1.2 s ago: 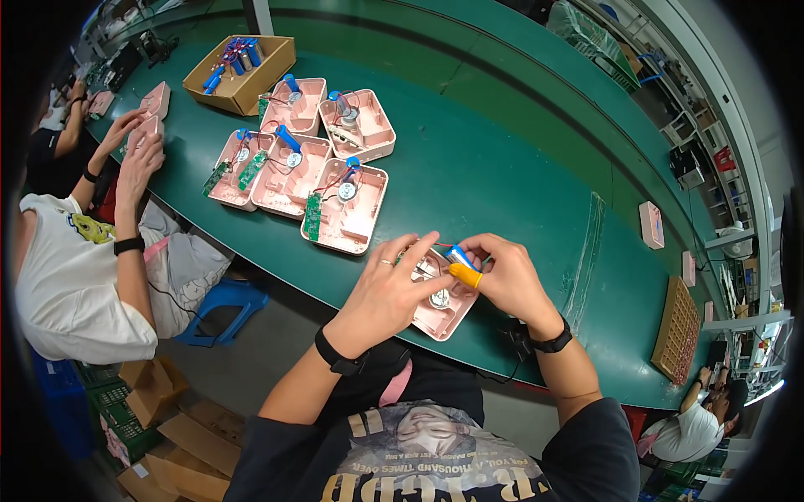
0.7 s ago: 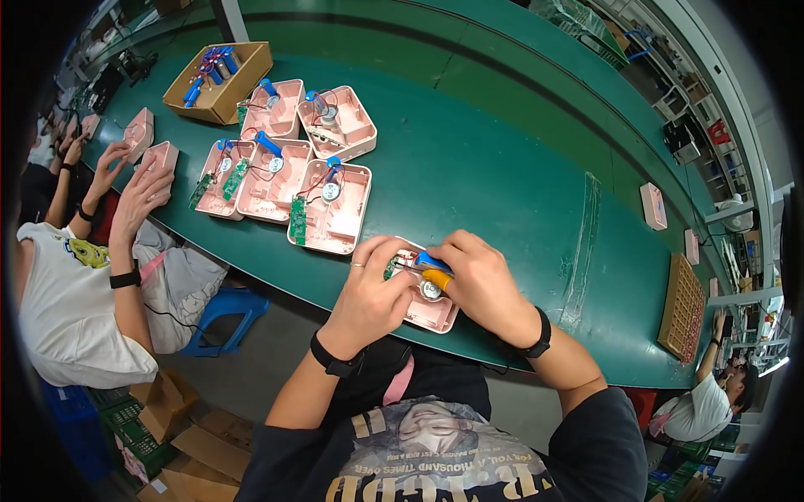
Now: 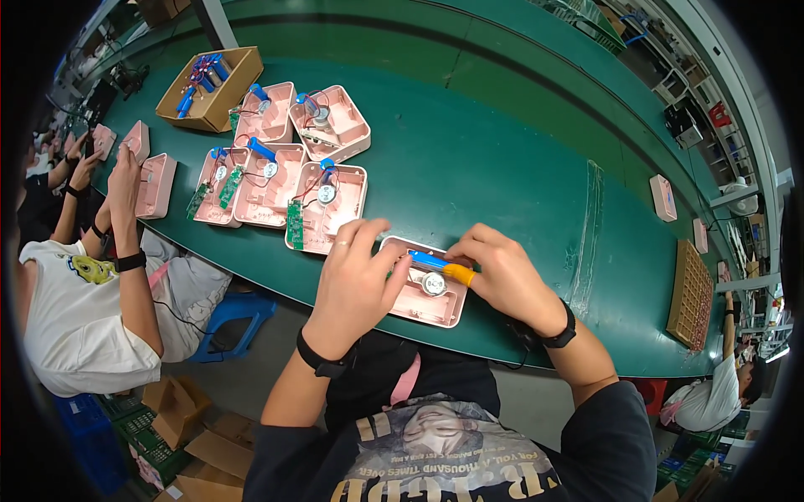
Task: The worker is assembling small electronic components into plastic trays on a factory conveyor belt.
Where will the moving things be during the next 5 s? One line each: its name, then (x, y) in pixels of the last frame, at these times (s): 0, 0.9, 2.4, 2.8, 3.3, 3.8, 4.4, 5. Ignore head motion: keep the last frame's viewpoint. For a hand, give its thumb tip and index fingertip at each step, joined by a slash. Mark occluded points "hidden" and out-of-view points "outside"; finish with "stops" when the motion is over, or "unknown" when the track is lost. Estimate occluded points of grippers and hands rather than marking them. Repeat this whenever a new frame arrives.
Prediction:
pink plastic tray with electronics: (421, 284) (418, 283) (543, 103) (571, 115) stops
pink plastic tray with electronics: (327, 207) (327, 207) (398, 239) stops
pink plastic tray with electronics: (269, 184) (269, 184) (269, 184) (269, 184) (276, 198) (288, 217) (291, 159) (458, 133)
pink plastic tray with electronics: (220, 186) (220, 186) (220, 186) (220, 186) (218, 201) (223, 224) (226, 170) (386, 100)
pink plastic tray with electronics: (330, 124) (330, 124) (330, 124) (330, 124) (331, 115) (315, 98) stops
left hand: (399, 263)/(397, 257) (393, 252)/(388, 248) (380, 289)/(384, 280) (338, 262)/(332, 252) (269, 248)/(257, 234) (271, 262)/(268, 252) (249, 215)/(243, 196) (407, 150)/(413, 138)
right hand: (453, 269)/(448, 257) (442, 266)/(439, 258) (541, 113)/(565, 91) (510, 119)/(519, 90) (362, 147)/(345, 131) (400, 153)/(387, 144) (463, 157)/(451, 153) (473, 160)/(475, 174)

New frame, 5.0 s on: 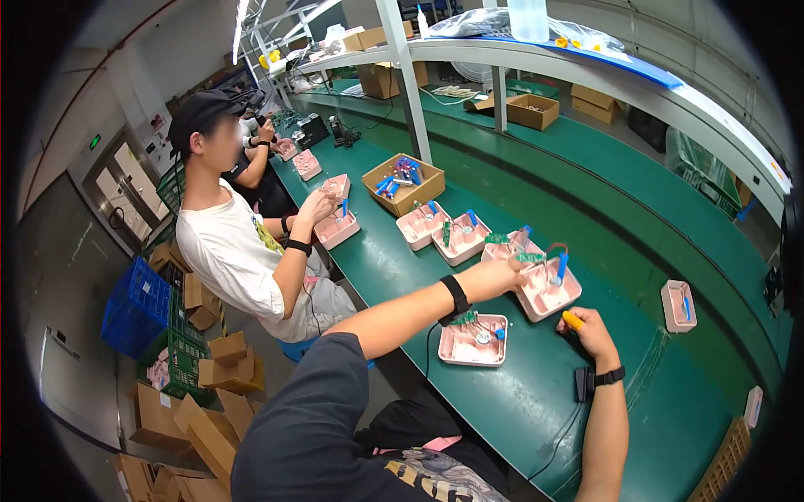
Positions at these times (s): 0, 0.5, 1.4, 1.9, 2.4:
pink plastic tray with electronics: (472, 340) (472, 340) (496, 350) (509, 359) (508, 357)
pink plastic tray with electronics: (548, 289) (518, 293) (516, 282) stops
pink plastic tray with electronics: (509, 252) (499, 255) (488, 253) stops
left hand: (514, 293)/(521, 286) (482, 298)/(488, 289) (479, 364)/(495, 331) (498, 363)/(512, 338) (503, 355)/(510, 339)
right hand: (562, 316)/(560, 329) (540, 331)/(537, 331) (516, 363)/(517, 337) (531, 383)/(534, 362) (544, 359)/(546, 341)

